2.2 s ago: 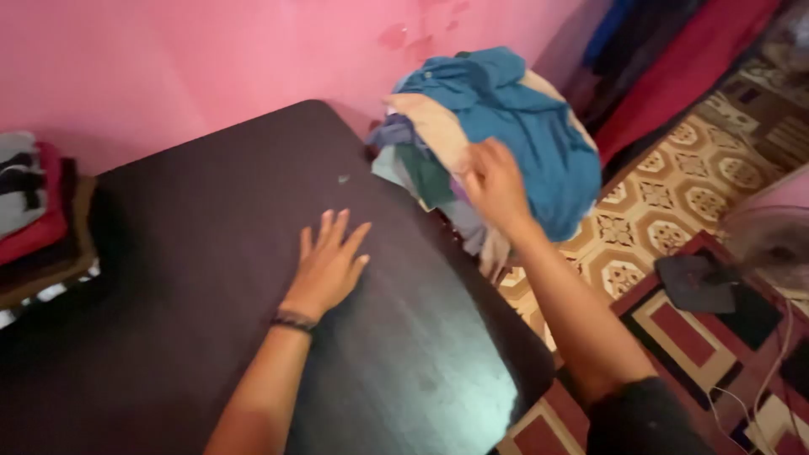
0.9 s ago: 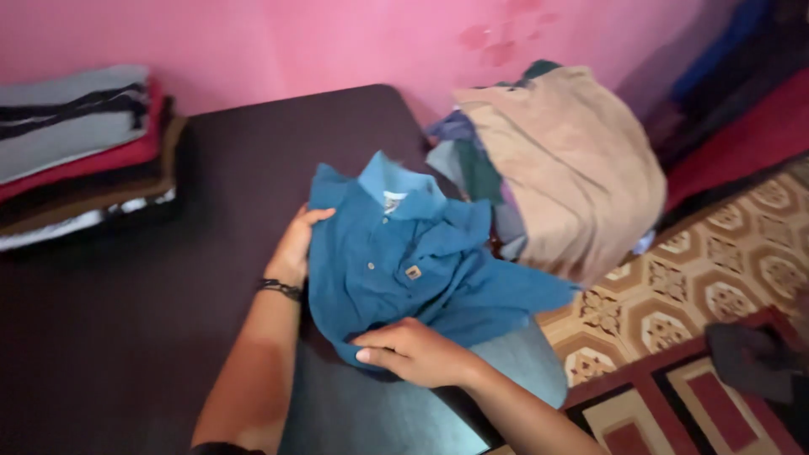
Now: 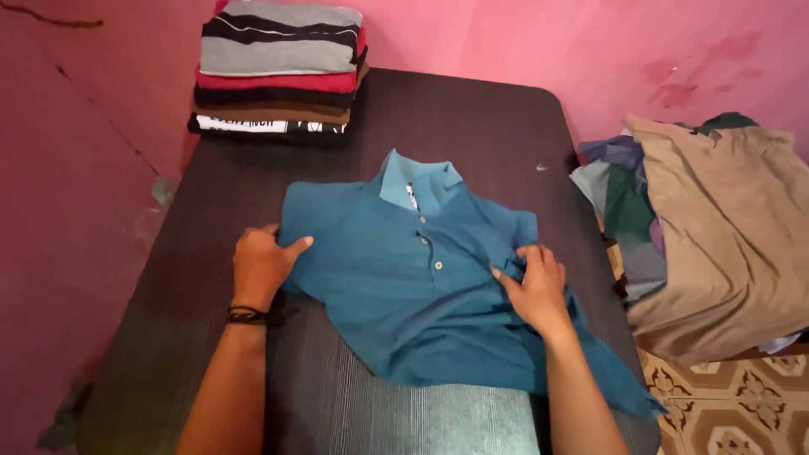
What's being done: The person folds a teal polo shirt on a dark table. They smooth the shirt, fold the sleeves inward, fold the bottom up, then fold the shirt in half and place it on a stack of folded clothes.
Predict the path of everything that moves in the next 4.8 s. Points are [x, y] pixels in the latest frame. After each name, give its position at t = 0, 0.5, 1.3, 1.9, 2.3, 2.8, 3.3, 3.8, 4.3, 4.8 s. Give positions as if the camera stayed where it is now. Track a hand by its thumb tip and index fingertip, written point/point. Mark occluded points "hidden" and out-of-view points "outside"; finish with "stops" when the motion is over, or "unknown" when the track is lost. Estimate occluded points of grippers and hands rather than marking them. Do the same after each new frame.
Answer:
teal polo shirt: [430, 284] [426, 300] [437, 307] [412, 297] [436, 254] [493, 256] [411, 358] [427, 168] [414, 217] [394, 249]
left hand: [309, 242]/[279, 229] [274, 228]/[273, 210] [247, 246]/[241, 219] [235, 242]/[206, 202] [316, 243]/[281, 201] [385, 314]/[408, 275] [345, 311]/[334, 317] [343, 119]/[305, 96] [335, 320]/[328, 287] [282, 248]/[251, 239]
right hand: [496, 274]/[519, 255] [527, 275]/[551, 230] [451, 267]/[468, 233] [388, 265]/[393, 243] [424, 153]/[433, 155] [605, 171]/[583, 155] [508, 296]/[517, 281] [584, 56]/[608, 15] [546, 294]/[544, 271] [514, 247]/[534, 256]

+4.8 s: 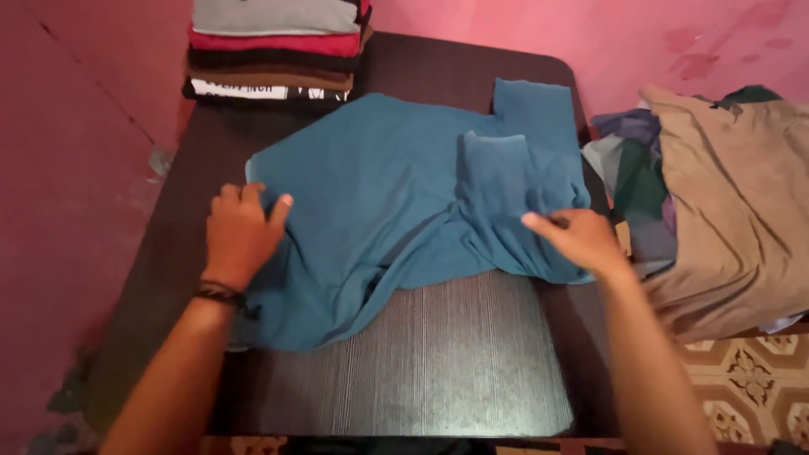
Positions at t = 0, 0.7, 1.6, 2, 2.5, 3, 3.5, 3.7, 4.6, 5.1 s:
teal polo shirt: [404, 209] [397, 244] [407, 247] [403, 240] [394, 248] [386, 254] [395, 248] [395, 251] [382, 229] [385, 231]
left hand: [290, 204]/[258, 193] [277, 231]/[237, 235] [311, 141]/[323, 143] [286, 130]/[283, 102] [314, 186]/[293, 151] [286, 190]/[244, 177] [206, 137]/[194, 117] [278, 177]/[254, 148] [310, 202]/[296, 179] [328, 356]/[348, 290]
right hand: [527, 214]/[545, 226] [562, 264]/[554, 268] [485, 245]/[481, 213] [485, 242]/[481, 210] [425, 203]/[426, 175] [391, 196]/[408, 157] [361, 176]/[365, 152] [377, 183]/[382, 156] [440, 210]/[436, 185] [545, 367]/[553, 349]

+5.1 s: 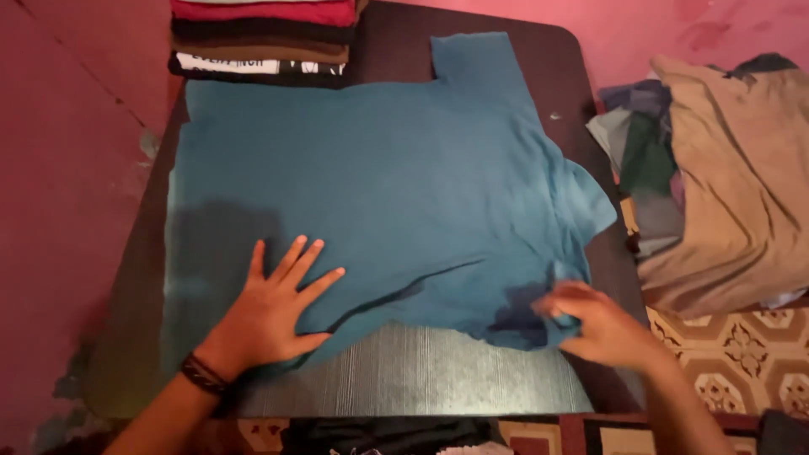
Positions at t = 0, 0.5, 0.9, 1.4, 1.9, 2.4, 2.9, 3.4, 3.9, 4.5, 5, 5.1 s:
teal polo shirt: [379, 209] [396, 233] [396, 230] [396, 227] [400, 229] [396, 227] [402, 224] stops
left hand: [325, 339]/[341, 273] [312, 259]/[304, 215] [288, 245]/[268, 206] [274, 168]/[258, 145] [267, 162]/[237, 137] [260, 161]/[237, 138] [261, 161]/[238, 140] [264, 163]/[240, 140] [267, 157]/[239, 131] [348, 230]/[346, 186] [306, 275]/[294, 231] [326, 331]/[318, 279]
right hand: [546, 343]/[554, 324] [551, 239]/[550, 223] [602, 193]/[601, 193] [546, 153]/[555, 140] [567, 154]/[581, 138] [585, 157]/[583, 157] [608, 146]/[621, 185] [619, 218]/[625, 221] [565, 148]/[573, 130] [455, 210]/[452, 171] [429, 219]/[426, 188] [372, 310]/[353, 275]

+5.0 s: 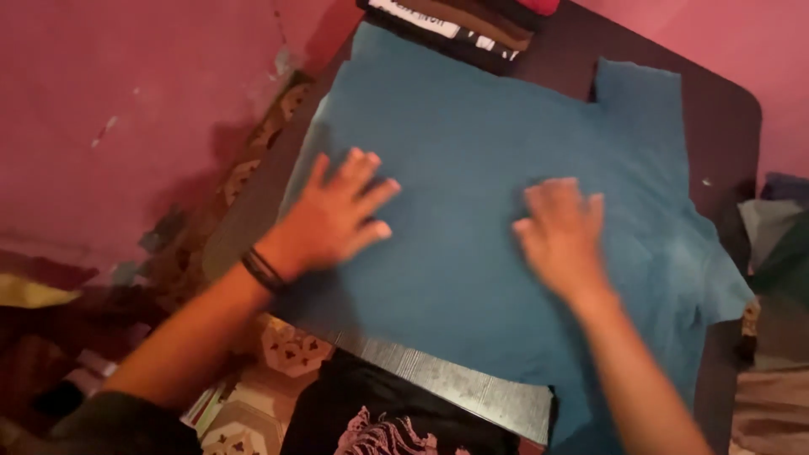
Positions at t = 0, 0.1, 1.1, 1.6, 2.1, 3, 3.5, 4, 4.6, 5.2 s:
teal polo shirt: [487, 221] [487, 221] [492, 233] [498, 255] [506, 257] [467, 228] [460, 226] [469, 232] [473, 229] [465, 254]
left hand: [386, 232]/[392, 186] [386, 291]/[396, 240] outside outside outside [600, 337]/[579, 313] [563, 329]/[554, 322] [591, 406]/[604, 361] [526, 440]/[557, 396] [462, 400]/[491, 361]
right hand: [520, 226]/[529, 195] [432, 291]/[428, 250] outside outside outside [642, 312]/[655, 339] [634, 309]/[644, 314] [643, 320]/[661, 325] [614, 337]/[618, 306] [589, 380]/[600, 340]

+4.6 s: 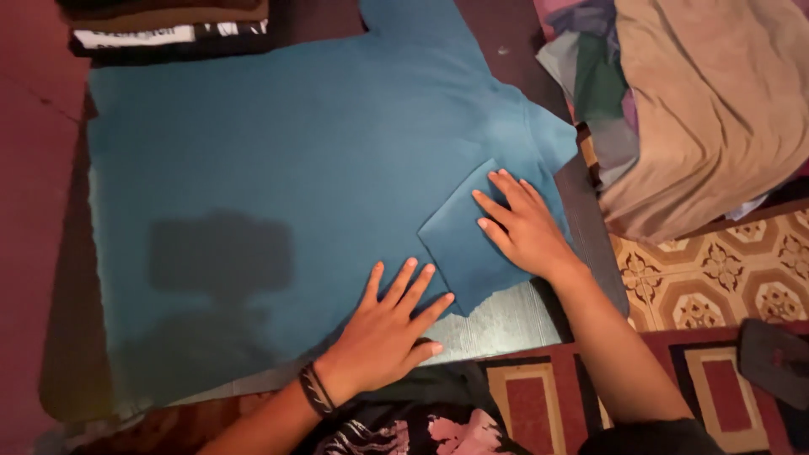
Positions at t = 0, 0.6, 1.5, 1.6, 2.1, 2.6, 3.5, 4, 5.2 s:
teal polo shirt: [329, 196] [329, 216] [324, 190] [322, 189] [323, 189] [337, 217] [334, 225] [335, 228] [326, 194]
left hand: [443, 347]/[452, 296] [374, 348]/[381, 301] [409, 84]/[393, 66] [408, 82]/[393, 64] [412, 88]/[399, 68] [375, 76]/[385, 72] [390, 88]/[380, 69] [417, 119]/[405, 91] [329, 117]/[311, 79]
right hand: [484, 220]/[475, 193] [478, 267]/[473, 230] [431, 3]/outside outside [447, 21]/outside [462, 93]/[460, 79] [446, 137]/[449, 105] [447, 141]/[448, 109] [450, 123]/[453, 94]

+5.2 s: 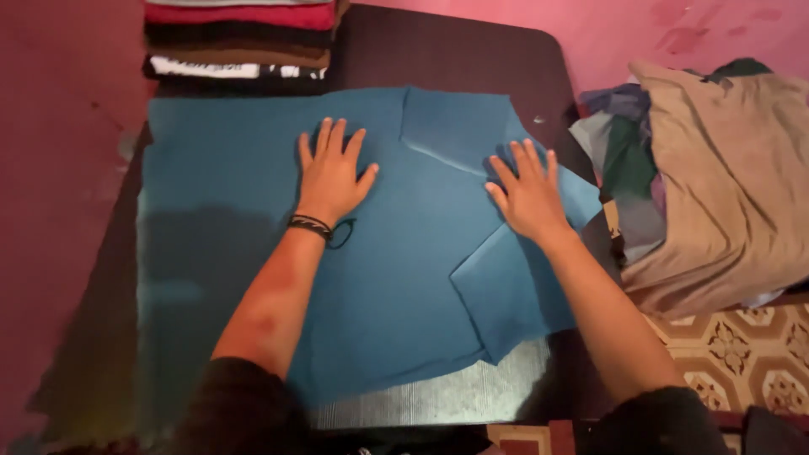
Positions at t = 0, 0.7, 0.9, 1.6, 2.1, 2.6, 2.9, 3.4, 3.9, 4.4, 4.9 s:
teal polo shirt: [360, 240] [358, 266] [359, 270] [352, 265] [356, 244] [355, 218] [353, 217] [356, 220] [356, 224] [359, 244] [360, 218]
left hand: [374, 169]/[362, 133] [331, 438]/[335, 365] [295, 440]/[300, 399] outside/[204, 423] [148, 358]/[164, 336] [168, 269]/[187, 257] [177, 268]/[189, 259] [181, 265]/[184, 261] [252, 306]/[243, 265] [252, 350]/[244, 295] [168, 144]/[147, 105]
right hand: [487, 186]/[492, 159] [525, 375]/[521, 344] [532, 362]/[519, 346] [556, 334]/[542, 326] [556, 282]/[545, 272] [524, 223]/[526, 225] [522, 235]/[528, 235] [516, 242]/[521, 241] [465, 268]/[455, 243] [478, 296]/[467, 263] [488, 124]/[477, 93]

